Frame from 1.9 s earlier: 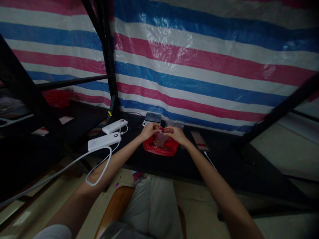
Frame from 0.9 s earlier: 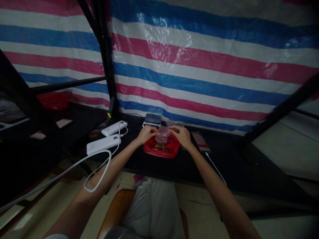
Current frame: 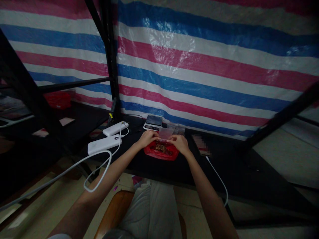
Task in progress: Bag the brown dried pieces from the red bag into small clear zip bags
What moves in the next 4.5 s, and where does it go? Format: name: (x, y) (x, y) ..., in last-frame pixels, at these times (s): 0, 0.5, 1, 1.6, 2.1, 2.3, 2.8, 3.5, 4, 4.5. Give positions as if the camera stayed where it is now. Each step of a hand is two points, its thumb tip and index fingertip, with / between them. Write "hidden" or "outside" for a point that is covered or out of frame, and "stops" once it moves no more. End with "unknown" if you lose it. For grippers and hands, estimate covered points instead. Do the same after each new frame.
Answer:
small clear zip bag: (165, 135) (165, 136) (167, 136) (168, 142) (177, 133) (198, 129) (225, 156) stops
small clear zip bag: hidden hidden hidden hidden hidden hidden (173, 129) (175, 131) (169, 136) (169, 141)
left hand: (160, 138)/(158, 139) (160, 136)/(158, 135) (164, 137)/(163, 136) (165, 142)/(164, 143) (171, 138)/(167, 144) (173, 128)/(170, 134) (176, 129)/(175, 127) (179, 125)/(177, 128) (173, 131)/(173, 133) (172, 137)/(171, 137)
right hand: (167, 140)/(168, 140) (168, 137)/(168, 138) (167, 140)/(169, 137) (167, 143)/(168, 143) (180, 139)/(179, 139) (198, 134)/(196, 134) (237, 153)/(245, 156) (178, 124)/(174, 125) (170, 128)/(170, 130) (170, 132)/(170, 133)

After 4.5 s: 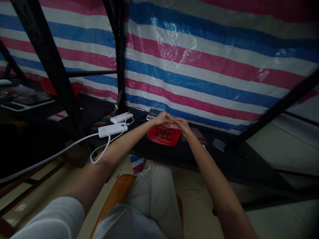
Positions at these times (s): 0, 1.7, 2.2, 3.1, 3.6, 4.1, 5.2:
small clear zip bag: (171, 125) (173, 122) (174, 120) (165, 127) (167, 127) (170, 123) (169, 123)
left hand: (174, 122)/(173, 123) (169, 118)/(167, 121) (172, 117)/(170, 130) (167, 121)/(166, 122) (167, 125)/(166, 125) (168, 128)/(167, 124) (165, 127)/(163, 127)

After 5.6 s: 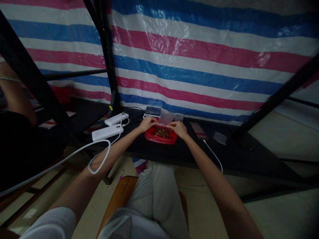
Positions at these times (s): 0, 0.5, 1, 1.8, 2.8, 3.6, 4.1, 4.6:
small clear zip bag: (166, 119) (168, 120) (167, 119) (168, 120) (166, 122) (167, 125) (179, 118) (221, 133)
left hand: (159, 124)/(158, 124) (160, 126)/(160, 126) (162, 125)/(161, 125) (161, 126)/(160, 126) (164, 128)/(162, 128) (165, 124)/(167, 125) (177, 123)/(174, 124) (168, 117)/(169, 115)
right hand: (167, 126)/(167, 126) (168, 127)/(168, 127) (168, 126)/(169, 125) (170, 128)/(169, 127) (167, 128)/(167, 128) (168, 127)/(168, 127) (181, 122)/(182, 121) (223, 133)/(225, 136)

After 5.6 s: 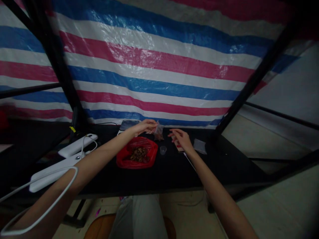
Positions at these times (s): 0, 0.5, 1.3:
small clear zip bag: (159, 131) (141, 145) (135, 154)
left hand: (157, 126)/(156, 127) (143, 144)/(142, 145) (135, 150)/(135, 150)
right hand: (173, 131)/(170, 131) (140, 139)/(141, 142) (134, 146)/(136, 146)

